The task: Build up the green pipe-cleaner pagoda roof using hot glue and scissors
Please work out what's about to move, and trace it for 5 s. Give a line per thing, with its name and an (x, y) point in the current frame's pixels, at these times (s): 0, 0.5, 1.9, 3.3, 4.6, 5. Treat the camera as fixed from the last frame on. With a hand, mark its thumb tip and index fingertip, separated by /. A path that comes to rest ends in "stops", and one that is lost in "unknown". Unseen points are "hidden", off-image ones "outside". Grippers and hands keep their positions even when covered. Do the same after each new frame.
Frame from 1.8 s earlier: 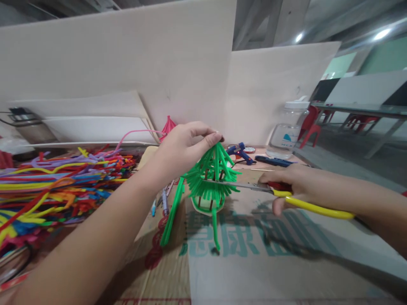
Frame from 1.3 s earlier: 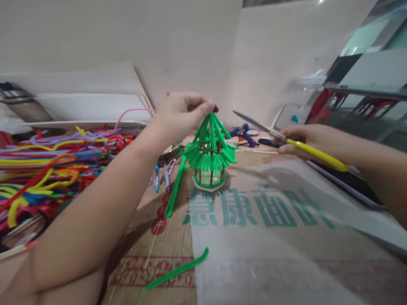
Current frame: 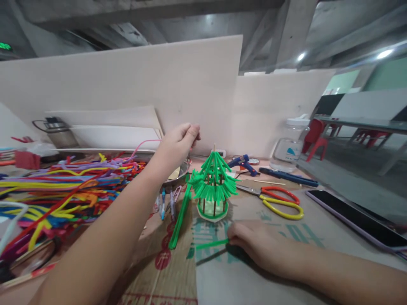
short green pipe-cleaner piece: (213, 244) (213, 232) (220, 246) (237, 151) (248, 157) (242, 149)
left hand: (202, 124)/(201, 141) (207, 136)/(207, 131) (220, 143)/(219, 145) (225, 147)/(226, 149) (229, 149)/(232, 154) (222, 137)/(229, 137)
right hand: (232, 238)/(231, 246) (230, 235)/(220, 231) (240, 232)/(235, 238) (252, 153)/(245, 154) (273, 155)/(262, 165) (274, 152)/(269, 158)

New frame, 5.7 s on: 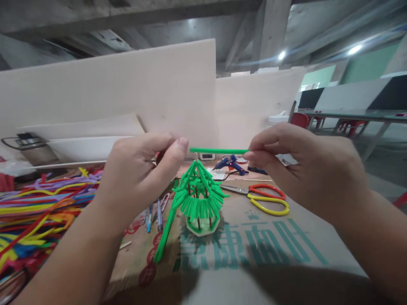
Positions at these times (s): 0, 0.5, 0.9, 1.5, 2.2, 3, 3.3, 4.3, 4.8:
short green pipe-cleaner piece: (219, 151) (226, 142) (215, 154) (203, 156) (205, 174) (203, 174) (204, 173) (181, 151) (181, 151)
left hand: (187, 144)/(169, 173) (203, 157)/(209, 152) (207, 151)/(214, 146) (194, 136)/(199, 150) (199, 182)/(193, 183) (197, 181)/(191, 187) (202, 180)/(199, 186) (199, 154)/(197, 157) (200, 152)/(193, 162)
right hand: (252, 147)/(255, 155) (249, 152)/(261, 150) (232, 168)/(238, 171) (224, 184)/(224, 183) (224, 180)/(224, 180) (224, 177)/(226, 178) (225, 178)/(225, 179) (227, 172)/(229, 174) (236, 168)/(238, 169)

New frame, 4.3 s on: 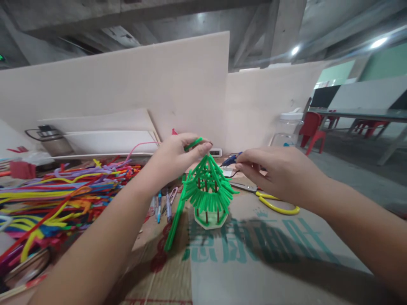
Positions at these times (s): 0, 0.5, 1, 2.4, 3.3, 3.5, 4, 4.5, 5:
short green pipe-cleaner piece: (193, 144) (194, 143) (199, 147) (199, 145) (201, 147) (201, 146) (201, 147) (201, 148) (197, 146)
blue hot glue gun: (231, 159) (231, 159) (235, 159) (261, 173) (263, 179) (263, 179) (262, 179) (263, 179) (259, 177)
left hand: (212, 147)/(209, 151) (213, 145)/(204, 156) (218, 150)/(215, 154) (213, 150)/(208, 159) (218, 151)/(211, 161) (217, 151)/(211, 162) (216, 150)/(208, 163) (217, 150)/(209, 163) (212, 149)/(204, 161)
right hand: (240, 166)/(241, 168) (246, 164)/(248, 165) (242, 168)/(240, 161) (246, 184)/(249, 178) (245, 188)/(249, 176) (244, 190)/(249, 176) (243, 189)/(252, 176) (245, 188)/(250, 177) (243, 189)/(247, 180)

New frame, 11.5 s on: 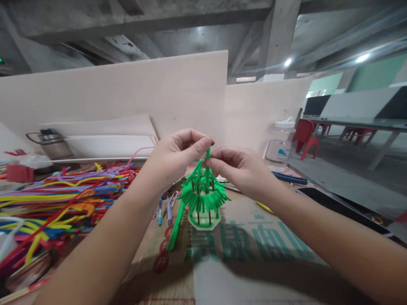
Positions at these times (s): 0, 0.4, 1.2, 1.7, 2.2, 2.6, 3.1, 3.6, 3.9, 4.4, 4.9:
green pipe-cleaner pagoda: (204, 195) (203, 195) (213, 199) stops
short green pipe-cleaner piece: (207, 164) (212, 174) (217, 175) (219, 174) (219, 175) (218, 175) (218, 174) (218, 178) (218, 178) (218, 178) hidden
left hand: (213, 141)/(208, 149) (205, 152)/(203, 156) (216, 155)/(213, 161) (218, 153)/(214, 159) (219, 154)/(215, 160) (218, 154)/(215, 160) (216, 153)/(213, 158) (216, 154)/(213, 159) (216, 154)/(214, 160) (216, 154)/(214, 158) (206, 149)/(206, 144)
right hand: (207, 163)/(206, 170) (218, 174)/(228, 186) (220, 176)/(232, 187) (220, 173)/(229, 185) (220, 173)/(228, 185) (219, 174)/(226, 186) (216, 184)/(236, 194) (217, 194)/(231, 202) (223, 194)/(233, 205) (223, 194)/(234, 203) (236, 169)/(243, 183)

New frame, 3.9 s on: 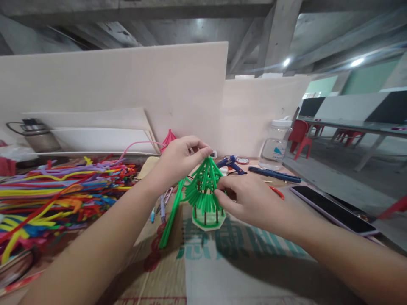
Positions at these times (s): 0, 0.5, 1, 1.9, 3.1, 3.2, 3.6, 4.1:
green pipe-cleaner pagoda: (208, 194) (208, 194) (209, 194) (211, 188) (219, 187) (219, 188) (216, 184) (210, 183)
left hand: (212, 150)/(209, 156) (212, 150)/(210, 154) (201, 145)/(202, 140) (201, 203)/(200, 204) (207, 207)/(205, 202) (207, 207)/(204, 202) (203, 202)/(202, 202) (198, 197)/(202, 197)
right hand: (218, 191)/(227, 202) (218, 191)/(229, 200) (232, 165)/(239, 180) (226, 198)/(219, 201) (243, 180)/(229, 175) (243, 181)/(227, 176) (246, 172)/(240, 171) (234, 195)/(232, 199)

